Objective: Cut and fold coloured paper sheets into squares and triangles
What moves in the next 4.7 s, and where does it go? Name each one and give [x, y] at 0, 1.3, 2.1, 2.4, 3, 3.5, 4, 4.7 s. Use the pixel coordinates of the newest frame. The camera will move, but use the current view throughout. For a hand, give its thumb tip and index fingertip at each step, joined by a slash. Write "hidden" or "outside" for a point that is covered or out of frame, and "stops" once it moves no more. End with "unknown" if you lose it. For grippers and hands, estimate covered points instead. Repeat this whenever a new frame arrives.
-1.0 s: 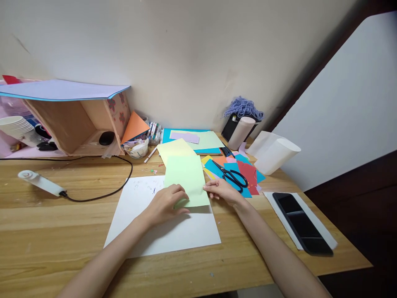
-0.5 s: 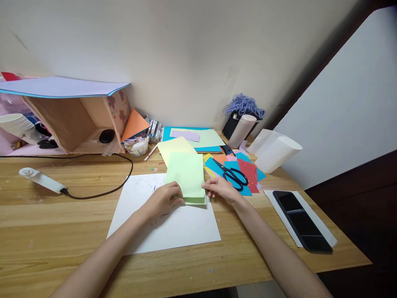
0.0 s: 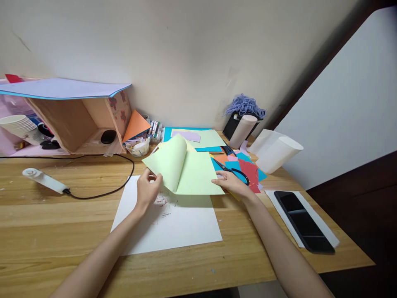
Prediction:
light green paper sheet: [185, 170] [183, 199] [183, 200] [183, 200] [186, 193] [185, 195] [186, 191] [187, 182]
left hand: [160, 175]/[157, 177] [176, 176]/[180, 170] [177, 176]/[180, 168] [177, 176]/[181, 168] [182, 183]/[181, 169] unknown
right hand: [212, 182]/[210, 177] [213, 173]/[214, 165] [212, 179]/[207, 172] [214, 182]/[208, 172] [213, 170]/[209, 170] [214, 175]/[211, 176] [214, 179]/[211, 179] [216, 177]/[214, 177]

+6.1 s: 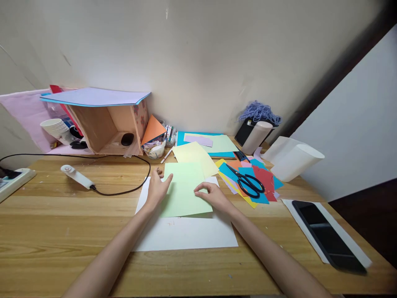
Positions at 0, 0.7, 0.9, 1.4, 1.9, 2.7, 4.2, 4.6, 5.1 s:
light green paper sheet: [185, 189] [193, 167] [193, 166] [203, 150] [206, 173] [208, 173] [201, 195] [202, 202] [202, 212]
pale yellow paper sheet: [195, 156] [195, 156] [212, 166] [221, 115] [237, 157] [230, 150] hidden hidden [191, 187]
left hand: [171, 173]/[160, 166] [178, 161]/[178, 161] [181, 156]/[178, 157] [189, 148]/[180, 136] [197, 165]/[193, 157] [193, 175]/[194, 172] [190, 182]/[188, 179] [186, 188]/[185, 175] [181, 185]/[184, 176]
right hand: [198, 192]/[195, 193] [213, 159]/[215, 157] [206, 156]/[208, 156] [217, 156]/[217, 150] [217, 169]/[219, 159] [215, 175]/[212, 172] [215, 182]/[212, 184] [213, 185]/[205, 178] [210, 197]/[196, 192]

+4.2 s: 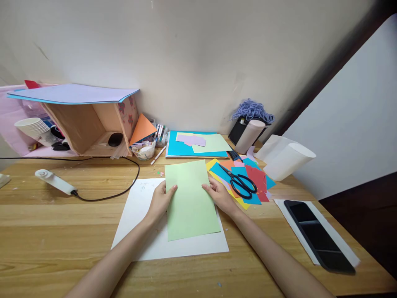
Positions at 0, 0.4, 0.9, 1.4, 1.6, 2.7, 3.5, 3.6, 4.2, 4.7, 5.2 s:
light green paper sheet: [190, 199] [192, 205] [192, 217] stops
left hand: [179, 185]/[178, 181] [176, 191]/[175, 178] [171, 188]/[174, 178] [171, 189]/[173, 173] [170, 188]/[172, 170] [183, 191]/[188, 177] [188, 198]/[190, 181] [189, 198]/[190, 181] [190, 198]/[190, 182] [187, 195]/[182, 174] [181, 193]/[177, 172]
right hand: [205, 185]/[203, 187] [204, 187]/[195, 180] [200, 200]/[186, 196] [199, 201]/[187, 194] [198, 200]/[186, 195] [197, 202]/[185, 197] [198, 201]/[186, 198] [198, 201]/[186, 198] [200, 201]/[187, 197] [210, 208]/[197, 198] [217, 207]/[209, 201]

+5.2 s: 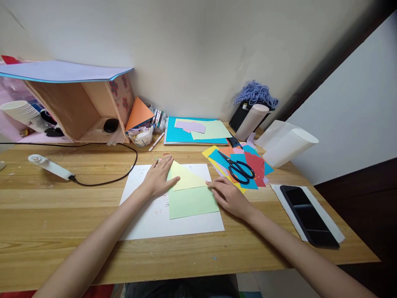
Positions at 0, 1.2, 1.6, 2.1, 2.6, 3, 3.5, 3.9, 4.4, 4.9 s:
light green paper sheet: [191, 201] [192, 200] [192, 200] [191, 200] [191, 199] [187, 200] [186, 157] [193, 161] [185, 162] [191, 157]
pale yellow paper sheet: [185, 179] [184, 181] [182, 180] [182, 179] [186, 179] [181, 180] [212, 153] [214, 165] [198, 175] [198, 171]
left hand: [179, 178]/[175, 158] [174, 173]/[172, 160] [174, 173]/[172, 159] [175, 173]/[173, 159] [175, 173]/[173, 159] [174, 173]/[172, 159] [191, 192]/[190, 200] [188, 163]/[188, 164] [186, 167]/[183, 168] [202, 179]/[201, 179]
right hand: [214, 191]/[207, 186] [177, 163]/[176, 163] [187, 168]/[185, 169] [203, 179]/[201, 181] [218, 190]/[213, 191] [195, 181]/[197, 177] [201, 167]/[200, 165] [207, 169]/[201, 169] [205, 182]/[205, 178] [235, 168]/[238, 166]

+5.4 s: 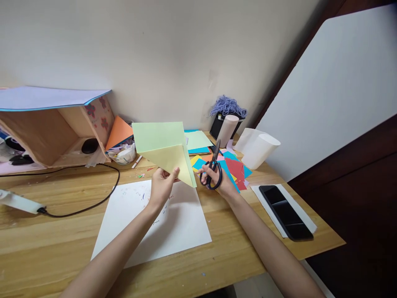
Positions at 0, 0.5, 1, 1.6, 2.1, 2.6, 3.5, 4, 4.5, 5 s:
light green paper sheet: [159, 139] [159, 148] [132, 130] [137, 132] [138, 133] [137, 133] [141, 135] [142, 136] [146, 137] [146, 137]
pale yellow paper sheet: [171, 161] [170, 165] [150, 150] [152, 152] [153, 152] [153, 152] [156, 154] [156, 155] [159, 156] [159, 156]
black scissors: [212, 166] [201, 174] [188, 194] stops
left hand: [180, 168]/[175, 171] [186, 179]/[184, 179] [169, 164]/[167, 164] [173, 166]/[170, 165] [173, 166]/[171, 165] [174, 166]/[171, 166] [175, 168]/[171, 170] stops
right hand: [203, 167]/[202, 174] [186, 184]/[196, 182] [193, 192]/[182, 202] [193, 194]/[185, 206] [192, 193]/[186, 206] [189, 198]/[186, 206] [191, 196]/[186, 205] [187, 199]/[187, 205] [192, 196]/[184, 206] [187, 198]/[186, 206]

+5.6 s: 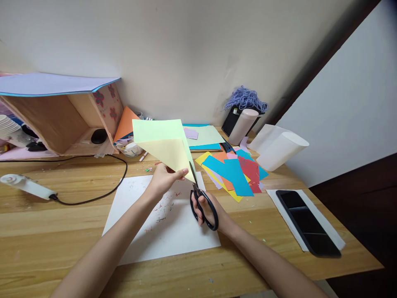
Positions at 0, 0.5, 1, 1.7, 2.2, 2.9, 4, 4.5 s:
light green paper sheet: [159, 132] [161, 133] [163, 132] [167, 134] [170, 135] [175, 141] [174, 141] [178, 141]
pale yellow paper sheet: [171, 153] [173, 154] [175, 155] [178, 156] [180, 159] [182, 160] [182, 162] [184, 164]
left hand: [191, 170]/[186, 170] [191, 172]/[189, 168] [194, 173]/[190, 170] [197, 176]/[192, 177] [198, 177]/[194, 175] [189, 165]/[193, 164] [192, 167]/[191, 167] [193, 169]/[191, 170]
right hand: [200, 196]/[193, 206] [206, 197]/[193, 205] [203, 196]/[195, 204] [204, 193]/[196, 203] [207, 193]/[197, 202] [200, 192]/[198, 201] [201, 189]/[195, 200] [204, 187]/[197, 203]

